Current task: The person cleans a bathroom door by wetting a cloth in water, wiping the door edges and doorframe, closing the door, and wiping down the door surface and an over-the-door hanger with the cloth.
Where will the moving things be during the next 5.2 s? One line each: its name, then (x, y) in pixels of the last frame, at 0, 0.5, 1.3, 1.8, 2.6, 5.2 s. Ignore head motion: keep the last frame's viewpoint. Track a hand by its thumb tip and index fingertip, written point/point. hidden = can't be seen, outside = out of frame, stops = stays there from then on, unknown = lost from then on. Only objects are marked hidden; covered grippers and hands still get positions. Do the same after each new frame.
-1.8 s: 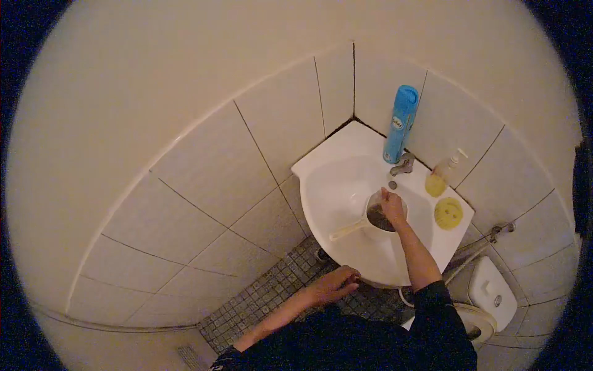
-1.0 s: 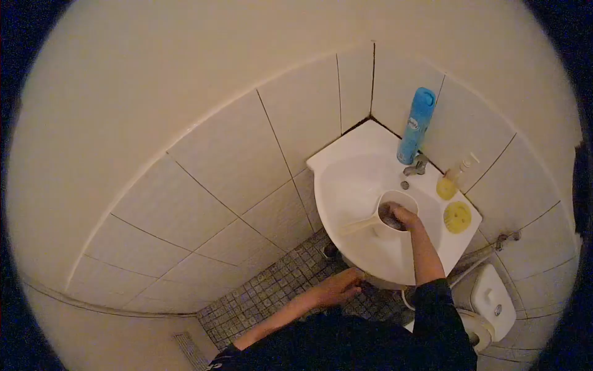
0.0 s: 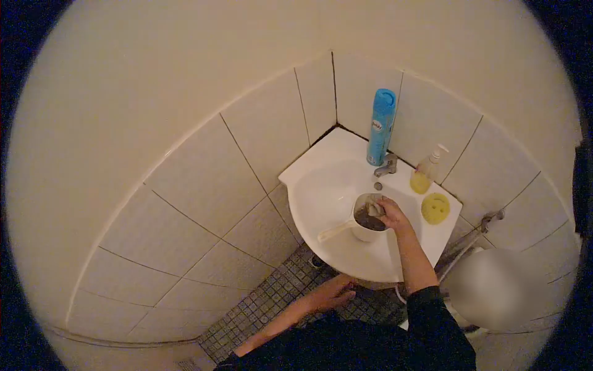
small white cloth: (374, 209) (373, 201) (372, 194) (283, 284) outside hidden
left hand: (355, 294)/(357, 282) (355, 297)/(358, 284) (352, 297)/(354, 287) (324, 293)/(324, 281) outside unknown
right hand: (375, 198)/(371, 196) (374, 194)/(370, 189) (372, 170)/(374, 185) (370, 189)/(371, 183) (146, 369)/(143, 370) unknown

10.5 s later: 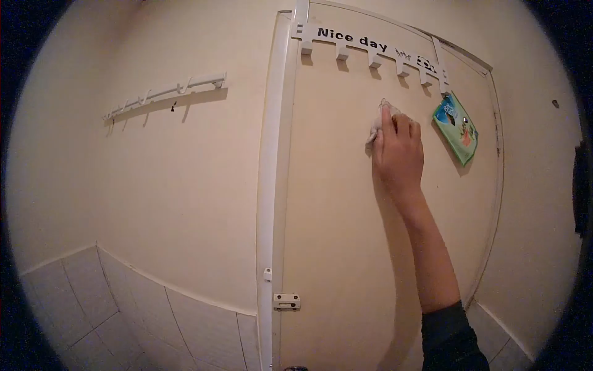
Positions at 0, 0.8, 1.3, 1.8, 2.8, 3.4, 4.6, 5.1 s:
small white cloth: (378, 124) (353, 102) (351, 91) (401, 112) (465, 212) (482, 208) hidden hidden
white "Nice day" hook rack: (372, 48) (372, 48) (372, 48) (372, 48) (372, 48) (372, 48) (378, 49) (385, 46)
green air freshener packet: (457, 128) (457, 128) (457, 128) (457, 128) (457, 128) (462, 124) (441, 130) (444, 129)
left hand: outside/(303, 369) outside/(302, 370) outside outside (415, 307)/(411, 301) (483, 153)/(478, 150) (312, 63)/(317, 52) (311, 49)/(322, 38)
right hand: (380, 128)/(387, 104) (354, 108)/(364, 83) (350, 107)/(359, 82) (387, 133)/(392, 114) (459, 228)/(465, 205) (479, 224)/(484, 203) (451, 97)/(448, 88) (456, 97)/(455, 96)

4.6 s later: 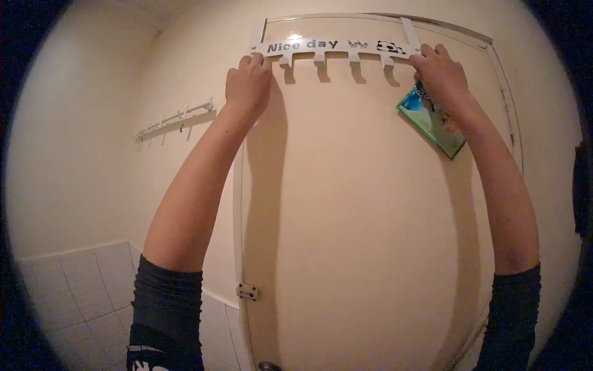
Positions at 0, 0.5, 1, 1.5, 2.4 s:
white "Nice day" hook rack: (337, 47) (340, 42) (344, 34) (344, 29) (350, 49)
left hand: (260, 79)/(262, 68) (252, 68)/(259, 56) (252, 67)/(256, 59) (240, 66)/(250, 56) (271, 87)/(266, 73)
right hand: (423, 77)/(418, 67) (426, 75)/(426, 74) (434, 81)/(434, 76) (432, 76)/(434, 74) (436, 87)/(431, 75)

